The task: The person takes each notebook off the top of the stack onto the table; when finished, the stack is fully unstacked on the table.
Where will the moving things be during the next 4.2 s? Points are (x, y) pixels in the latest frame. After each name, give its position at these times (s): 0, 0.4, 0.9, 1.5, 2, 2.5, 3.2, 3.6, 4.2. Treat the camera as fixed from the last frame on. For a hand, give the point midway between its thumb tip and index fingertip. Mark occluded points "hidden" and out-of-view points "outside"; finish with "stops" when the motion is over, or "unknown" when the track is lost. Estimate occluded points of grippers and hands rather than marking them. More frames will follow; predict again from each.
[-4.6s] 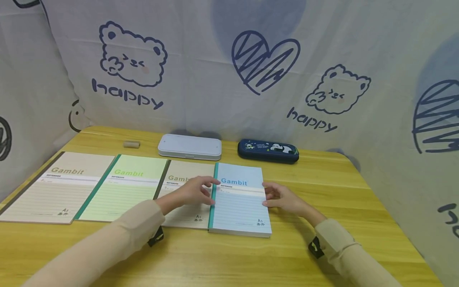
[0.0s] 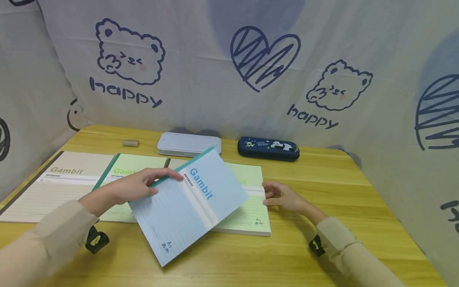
light blue Gambit notebook: (189, 203) (176, 219) (163, 236) (151, 245) (123, 250) (95, 256) (62, 263) (50, 263) (39, 263)
left hand: (172, 183) (162, 194) (153, 208) (147, 208) (123, 212) (104, 213) (74, 223) (63, 225) (54, 224)

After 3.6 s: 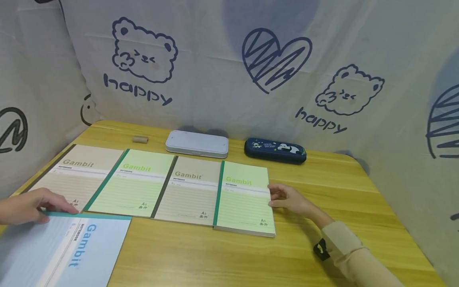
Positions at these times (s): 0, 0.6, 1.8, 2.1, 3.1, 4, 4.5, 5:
light blue Gambit notebook: (61, 252) (51, 251) stops
left hand: (74, 216) (65, 215) (85, 200) (100, 192) (162, 182) (202, 179) (217, 179) (223, 182)

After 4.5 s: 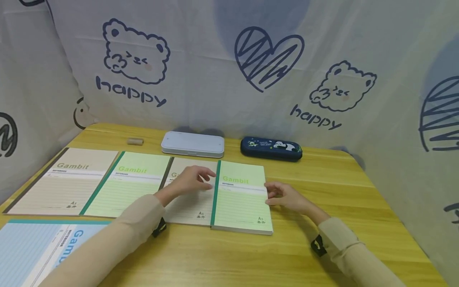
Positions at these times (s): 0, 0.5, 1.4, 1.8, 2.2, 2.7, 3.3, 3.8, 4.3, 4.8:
light green Gambit notebook: (242, 195) (242, 195) (242, 195) (242, 196) (239, 192) (228, 192) (219, 200) (207, 232) (193, 247) (175, 260)
left hand: (213, 179) (219, 182) (223, 187) (223, 186) (221, 182) (213, 178) (206, 183) (202, 198) (191, 208) (178, 221)

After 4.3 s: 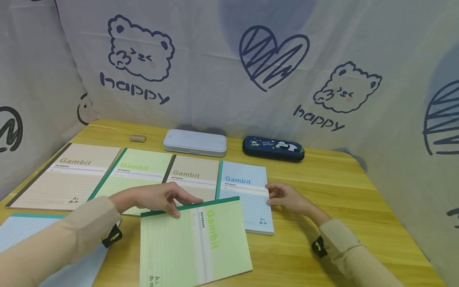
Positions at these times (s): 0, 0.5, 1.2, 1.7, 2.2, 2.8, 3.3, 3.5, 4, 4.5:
light green Gambit notebook: (194, 245) (176, 258) (162, 263) stops
left hand: (193, 206) (180, 219) (173, 224) (169, 222) (174, 208) (194, 192) (209, 186) (212, 183) (217, 183) (216, 186)

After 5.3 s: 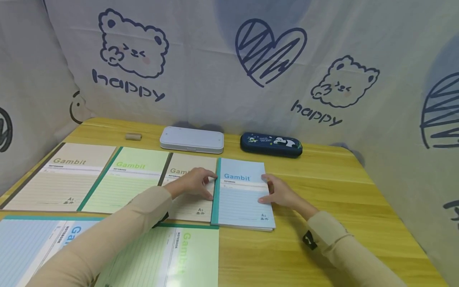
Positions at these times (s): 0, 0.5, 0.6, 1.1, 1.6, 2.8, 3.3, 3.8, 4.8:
light blue Gambit notebook: (245, 192) (250, 193) (252, 193) (259, 191) (283, 188) (296, 195) (294, 197) stops
right hand: (257, 185) (263, 186) (266, 186) (276, 182) (299, 178) (310, 184) (306, 191) (304, 190) (277, 174)

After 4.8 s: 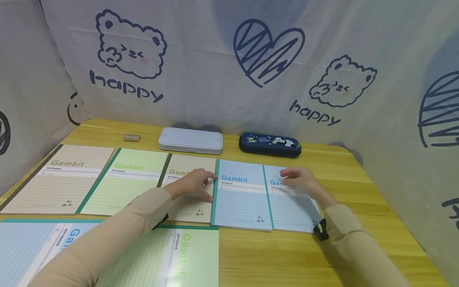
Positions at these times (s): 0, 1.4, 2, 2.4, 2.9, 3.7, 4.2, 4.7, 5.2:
right hand: (276, 174) (251, 168) (249, 169) (249, 169) (249, 168) (250, 162) (253, 164) (252, 169) (258, 167)

